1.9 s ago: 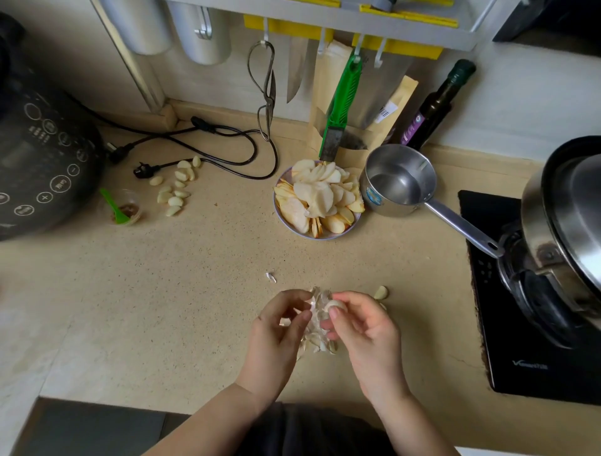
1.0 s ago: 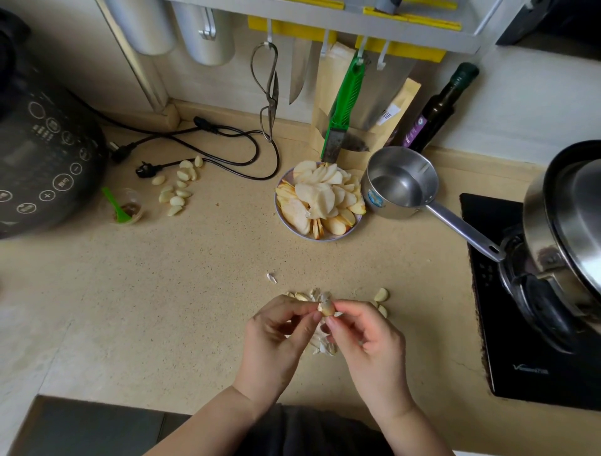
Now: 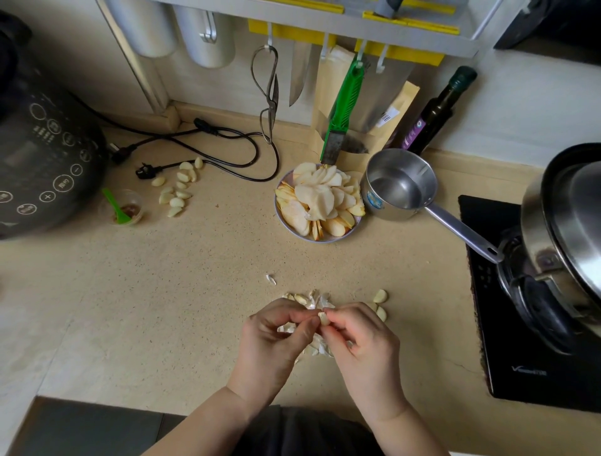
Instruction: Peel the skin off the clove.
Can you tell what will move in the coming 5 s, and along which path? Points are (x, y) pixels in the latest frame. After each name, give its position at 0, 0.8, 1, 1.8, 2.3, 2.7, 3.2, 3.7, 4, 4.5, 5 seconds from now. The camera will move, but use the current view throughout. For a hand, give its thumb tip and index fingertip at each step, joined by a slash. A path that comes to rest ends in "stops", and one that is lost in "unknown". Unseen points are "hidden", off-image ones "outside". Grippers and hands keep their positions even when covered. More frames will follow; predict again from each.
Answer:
plump garlic clove: (323, 319) (322, 318) (328, 312) (317, 319) (324, 314) (317, 320) (316, 324) (320, 322) (314, 314) (299, 298) (311, 318)
left hand: (316, 317)/(321, 321) (304, 312)/(309, 322) (286, 302)/(296, 319) (307, 321)/(310, 330) (316, 314)/(318, 300) (321, 328)/(323, 316) (318, 331)/(321, 316) (320, 329)/(324, 313) (318, 325)/(318, 308) (301, 310)/(309, 287) (312, 325)/(315, 313)
right hand: (322, 324)/(325, 318) (313, 328)/(321, 319) (327, 318)/(325, 303) (319, 327)/(312, 303) (327, 318)/(323, 305) (324, 321)/(318, 313) (324, 327)/(323, 327) (334, 321)/(329, 322) (320, 321)/(325, 318) (329, 326)/(323, 323) (324, 317)/(320, 311)

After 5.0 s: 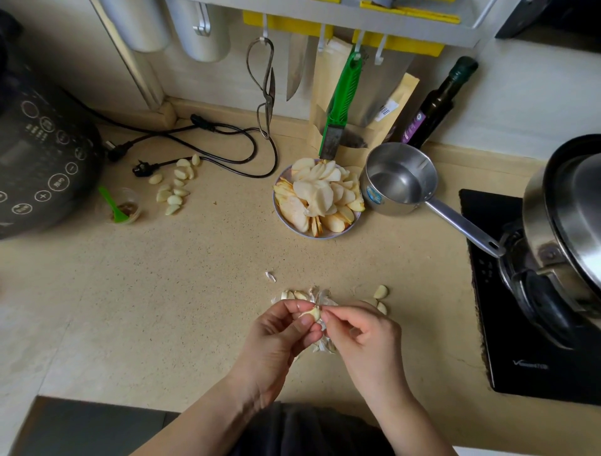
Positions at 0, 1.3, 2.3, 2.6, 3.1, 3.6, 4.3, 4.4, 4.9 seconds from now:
left hand: (312, 322)/(315, 310) (319, 321)/(319, 308) (313, 318)/(319, 310) (314, 317)/(320, 314) (317, 318)/(321, 315) (317, 315)/(324, 312) (323, 331)/(324, 312) (316, 322)/(319, 309) (313, 328)/(315, 312)
right hand: (324, 314)/(320, 308) (327, 315)/(329, 318) (325, 313)/(322, 312) (326, 314)/(322, 317) (327, 318)/(327, 324) (328, 317)/(324, 316) (327, 317)/(325, 318) (325, 318)/(321, 320) (324, 310)/(321, 303)

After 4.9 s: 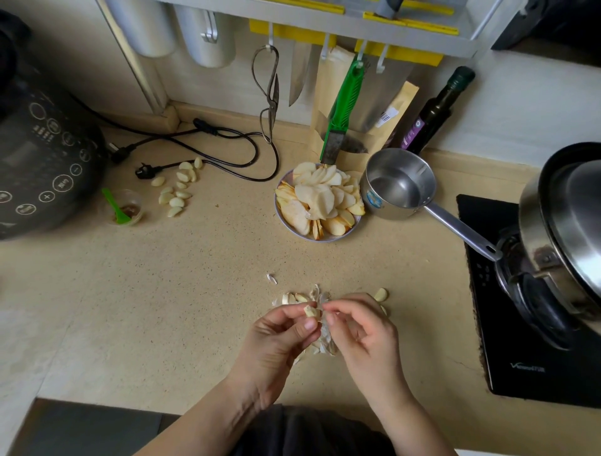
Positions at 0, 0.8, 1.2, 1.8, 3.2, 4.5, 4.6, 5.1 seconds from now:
left hand: (316, 329)/(317, 314) (325, 328)/(328, 313) (315, 317)/(321, 307) (313, 323)/(312, 309) (328, 324)/(328, 312) stops
right hand: (327, 311)/(324, 305) (325, 322)/(327, 325) (331, 316)/(327, 316) (318, 316)/(314, 310) (329, 314)/(325, 304) (322, 316)/(321, 317) (324, 315)/(322, 315) (327, 316)/(320, 310)

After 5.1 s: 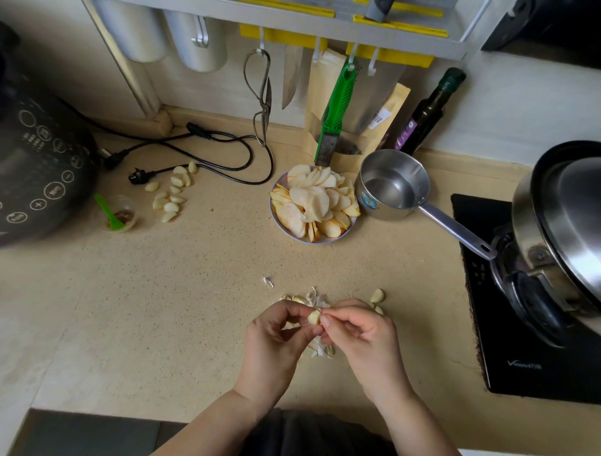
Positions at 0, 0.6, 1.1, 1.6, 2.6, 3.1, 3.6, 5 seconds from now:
plump garlic clove: (315, 317) (316, 318) (315, 318) (318, 325) (322, 309) (317, 318) (325, 311) (392, 337)
left hand: (323, 325)/(317, 318) (320, 326)/(318, 321) (312, 325)/(322, 310) (324, 334)/(326, 322) (312, 317)/(317, 327) (294, 304)/(307, 319) (315, 316)/(321, 314) (320, 329)/(319, 322)
right hand: (323, 319)/(316, 313) (321, 319)/(319, 316) (338, 318)/(337, 323) (321, 317)/(315, 310) (329, 313)/(326, 309) (323, 322)/(323, 304) (322, 320)/(325, 297) (311, 330)/(312, 313)

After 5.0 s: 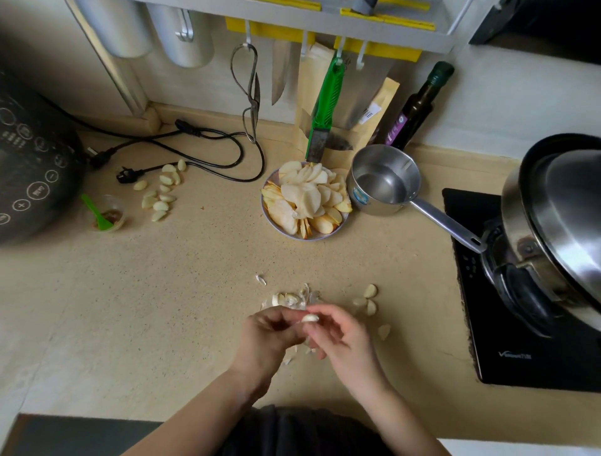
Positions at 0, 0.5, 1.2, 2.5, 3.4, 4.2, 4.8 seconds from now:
left hand: (313, 326)/(312, 319) (302, 302)/(299, 316) (272, 299)/(273, 310) (300, 318)/(304, 318) (300, 321)/(310, 310) (298, 318)/(310, 308) (296, 317)/(306, 310)
right hand: (304, 327)/(304, 310) (309, 303)/(309, 314) (324, 303)/(316, 313) (311, 332)/(309, 330) (321, 319)/(322, 322) (319, 333)/(322, 338) (320, 313)/(324, 315)

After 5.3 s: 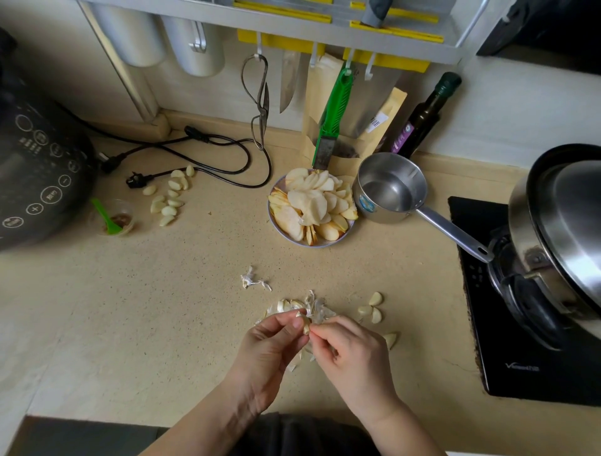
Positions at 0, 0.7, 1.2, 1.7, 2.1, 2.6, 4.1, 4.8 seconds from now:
slim curved garlic clove: (305, 325) (317, 340) (302, 320) (305, 320) (315, 338) (310, 323) (302, 321) (305, 330)
left hand: (301, 326)/(305, 318) (317, 352)/(327, 336) (304, 332)/(310, 318) (308, 329)/(305, 315) (315, 341)/(324, 333) (310, 331)/(311, 326) (299, 322)/(304, 317) (302, 335)/(310, 328)
right hand: (316, 332)/(316, 334) (340, 325)/(344, 327) (317, 328)/(315, 325) (316, 332)/(318, 338) (336, 327)/(338, 331) (321, 329)/(318, 332) (317, 331)/(317, 330) (313, 340)/(316, 342)

